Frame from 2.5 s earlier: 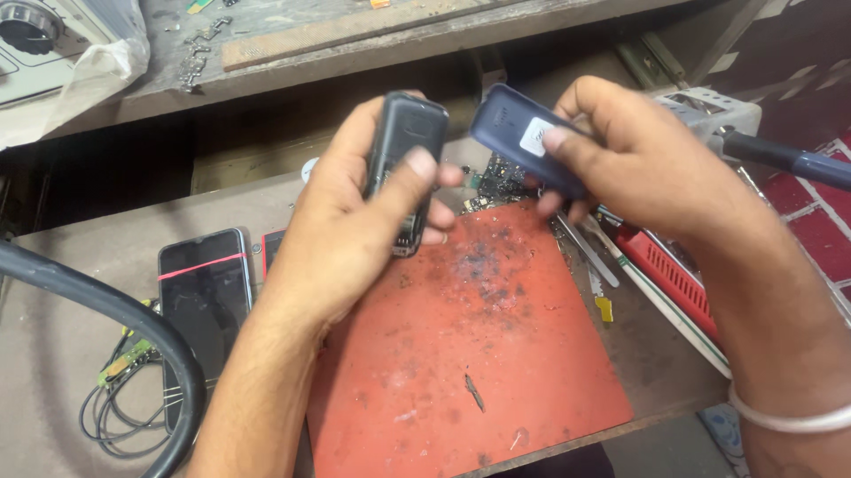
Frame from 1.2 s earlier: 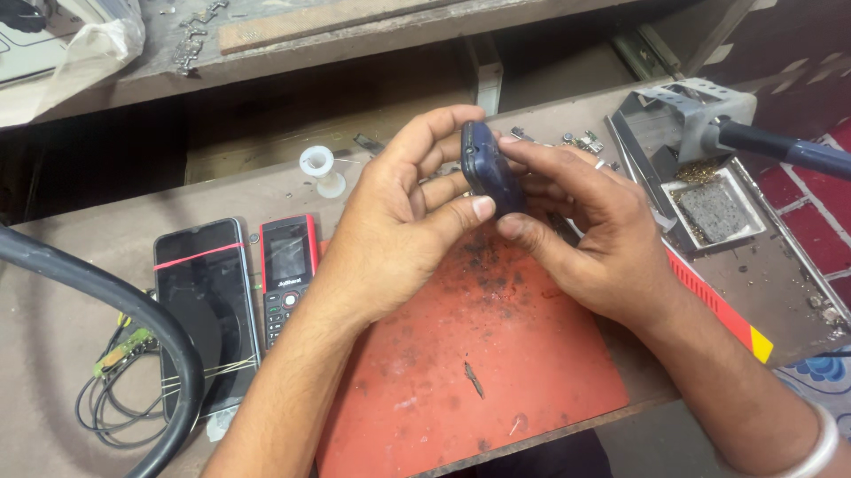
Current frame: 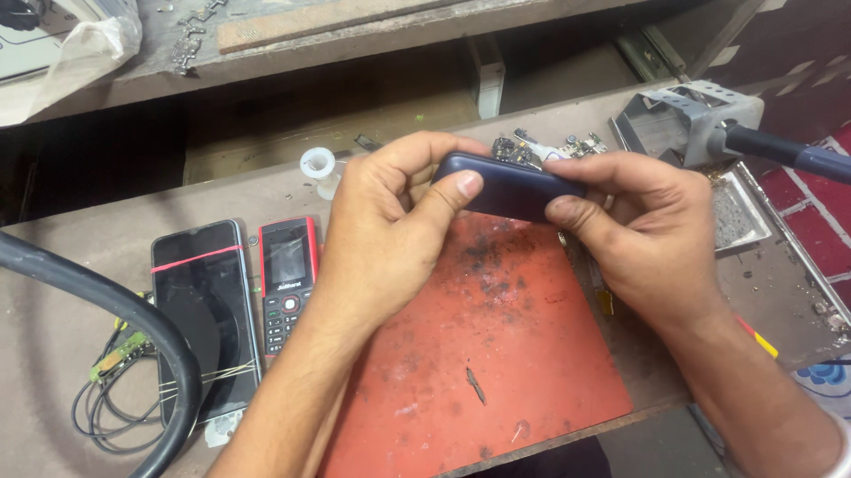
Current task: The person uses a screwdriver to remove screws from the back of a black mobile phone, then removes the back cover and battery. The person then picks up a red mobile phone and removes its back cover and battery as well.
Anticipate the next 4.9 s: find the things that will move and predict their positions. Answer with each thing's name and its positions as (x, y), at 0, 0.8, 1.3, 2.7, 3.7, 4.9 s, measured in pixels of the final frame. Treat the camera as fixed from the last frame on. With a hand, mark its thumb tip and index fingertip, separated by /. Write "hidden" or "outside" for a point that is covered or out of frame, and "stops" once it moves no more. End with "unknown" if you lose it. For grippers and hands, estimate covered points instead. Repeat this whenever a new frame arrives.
black keypad phone: (511, 179) (514, 181) (522, 187) (520, 173) (528, 180) outside
left hand: (475, 175)/(491, 152) (479, 187)/(487, 165) (482, 181)/(489, 152) (475, 188)/(476, 107) (482, 200)/(476, 122) (457, 76)/(463, 3)
right hand: (553, 200)/(549, 162) (562, 194)/(561, 161) (578, 171)/(571, 157) (525, 223)/(550, 151) (528, 223)/(555, 162) (486, 24)/outside

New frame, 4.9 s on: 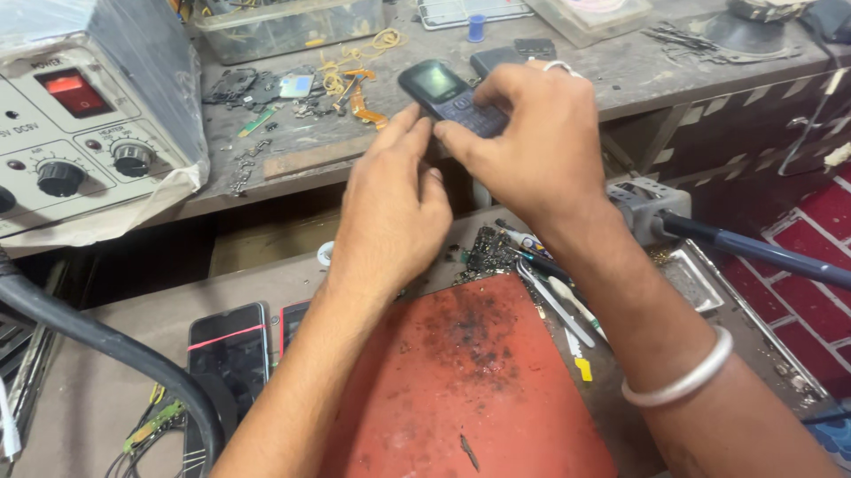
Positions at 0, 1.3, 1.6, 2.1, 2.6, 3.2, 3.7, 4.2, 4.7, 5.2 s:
red keypad phone: (294, 325) (294, 325) (294, 325) (285, 330) (278, 334) (360, 307) (424, 286) (431, 283) (429, 287) (416, 294)
left hand: (425, 169)/(427, 113) (381, 288)/(377, 251) (353, 305)/(361, 291) (291, 343)/(287, 319) (308, 357)/(250, 347) (359, 336)/(322, 258) (442, 309)/(387, 219) (460, 332)/(411, 221) (453, 334)/(409, 226) (433, 334)/(402, 223)
right hand: (447, 129)/(481, 102) (418, 260)/(418, 241) (396, 285)/(395, 271) (343, 329)/(343, 316) (319, 353)/(312, 335) (393, 332)/(375, 312) (476, 347)/(469, 336) (486, 356)/(486, 354) (483, 365)/(483, 361) (507, 336)/(482, 313)

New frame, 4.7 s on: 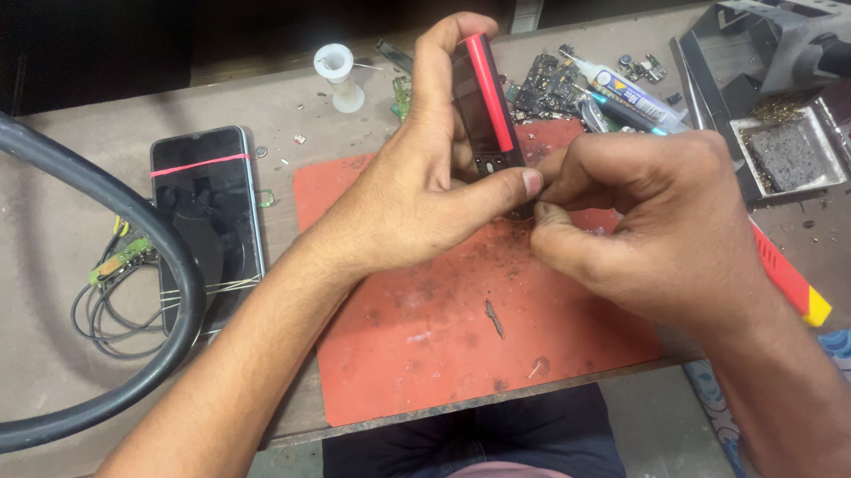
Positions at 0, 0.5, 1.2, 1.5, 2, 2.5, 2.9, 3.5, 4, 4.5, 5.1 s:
red keypad phone: (492, 122) (472, 135) (469, 142) (489, 137) (460, 80) (471, 89) (506, 129) (512, 138) (511, 135) (510, 139) (499, 164)
dark grey back cover with camera cutout: hidden (518, 121) (662, 63) (676, 57) (554, 63) (507, 74) (474, 82) stops
teal and black precision screwdriver: (628, 116) (628, 116) (628, 116) (628, 116) (628, 116) (628, 116) (628, 116) (628, 116) (631, 108) (637, 114) (723, 70)
left hand: (524, 177)/(482, 22) (494, 180)/(465, 30) (466, 127)/(474, 99) (501, 203)/(491, 85) (446, 136)/(436, 21) (466, 149)/(441, 5) (496, 190)/(488, 40) (494, 189)/(507, 46) (498, 189)/(501, 49) (478, 185)/(504, 53) (495, 211)/(494, 130)
right hand: (552, 220)/(554, 214) (583, 190)/(555, 161) (728, 70)/(726, 52) (721, 80)/(734, 61) (601, 32)/(602, 19) (571, 25)/(570, 9) (669, 94)/(677, 77) (660, 117)/(680, 91) (657, 129)/(693, 111) (685, 132)/(677, 95) (720, 55)/(729, 42)

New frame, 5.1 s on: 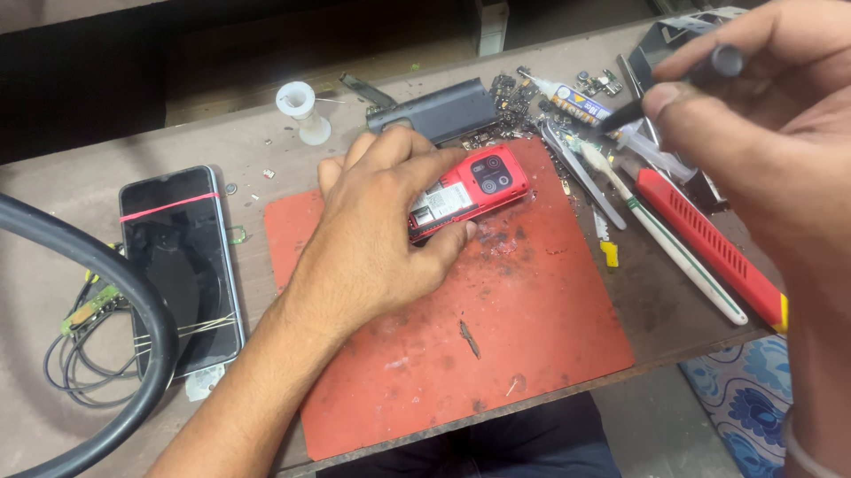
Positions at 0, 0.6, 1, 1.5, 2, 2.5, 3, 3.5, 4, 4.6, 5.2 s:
teal and black precision screwdriver: (658, 100) (598, 125) (573, 134) (559, 127) (562, 114) (569, 136) (561, 129) (563, 126) (581, 106) (548, 71) (525, 73)
right hand: (658, 83)/(664, 71) (598, 96)/(621, 70) (558, 124)/(615, 68) (532, 154)/(576, 58) (547, 139)/(592, 61) (553, 164)/(610, 85) (564, 153)/(596, 79) (545, 160)/(590, 79) (562, 144)/(632, 50) (539, 104)/(595, 15) (527, 103)/(554, 20)

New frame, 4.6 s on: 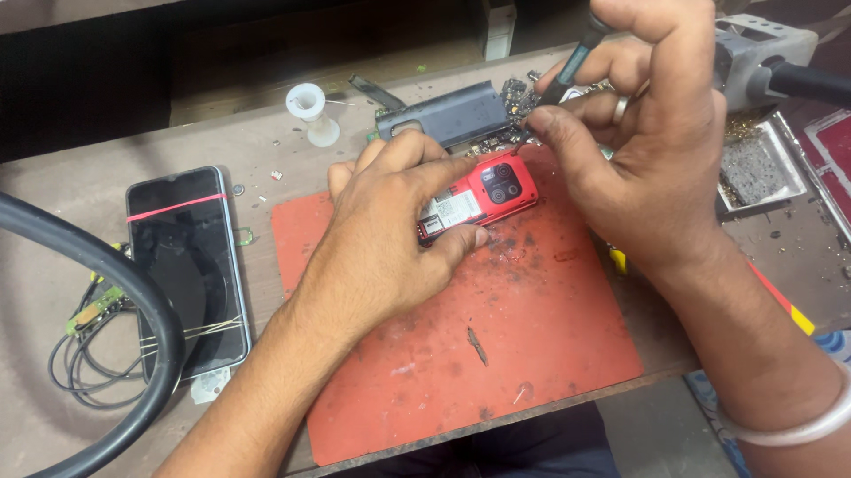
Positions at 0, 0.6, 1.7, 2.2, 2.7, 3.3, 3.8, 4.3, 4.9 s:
teal and black precision screwdriver: (564, 74) (541, 77) (539, 87) (556, 87) stops
left hand: (482, 245)/(478, 161) (483, 244)/(472, 161) (485, 243)/(474, 160) (475, 243)/(468, 166) (443, 234)/(444, 175) (446, 239)/(442, 177) (446, 241)/(442, 175) stops
right hand: (550, 107)/(611, 18) (538, 106)/(569, 23) (551, 108)/(572, 38) (542, 107)/(584, 34) (543, 108)/(581, 28) (537, 107)/(579, 33) (539, 110)/(580, 36) (539, 110)/(586, 46) (541, 105)/(589, 32)

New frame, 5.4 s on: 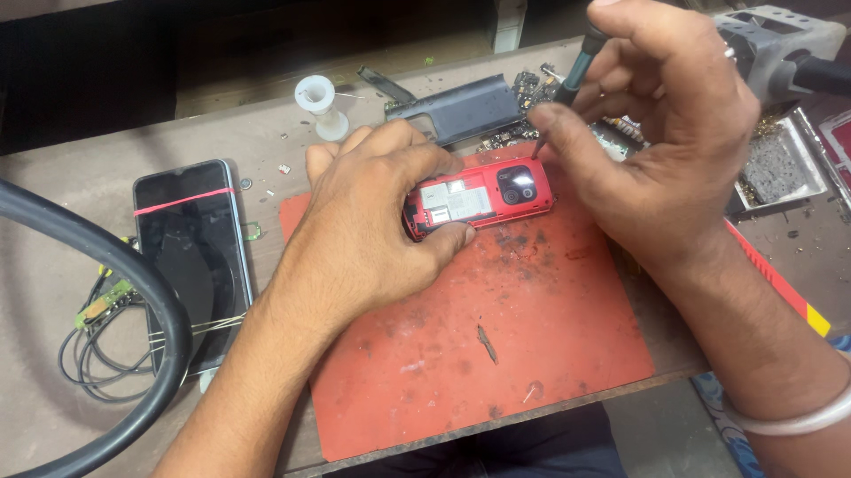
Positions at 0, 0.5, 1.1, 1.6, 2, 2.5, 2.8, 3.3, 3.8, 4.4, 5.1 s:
red keypad phone: (477, 198) (477, 197) (476, 200) (476, 198) (472, 182) (449, 156) (453, 177) (464, 181) stops
teal and black precision screwdriver: (572, 82) (571, 83) (563, 80) (582, 83) (631, 54) (643, 52) (644, 52) (593, 92) (570, 120) (554, 130) (560, 130)
left hand: (460, 240)/(454, 176) (459, 239)/(452, 177) (463, 241)/(454, 175) (478, 244)/(459, 163) (459, 202)/(450, 179) (453, 180)/(418, 73) (455, 180)/(407, 147) (478, 225)/(455, 155) (487, 235)/(466, 159) (487, 235)/(472, 166) (486, 234)/(473, 167)
right hand: (553, 102)/(604, 30) (569, 97)/(606, 25) (547, 121)/(595, 26) (599, 100)/(651, 21) (644, 94)/(744, 1) (657, 90)/(738, 17) (662, 84)/(736, 15) (589, 105)/(644, 36) (564, 125)/(616, 65) (543, 153)/(575, 74) (549, 141)/(575, 69)

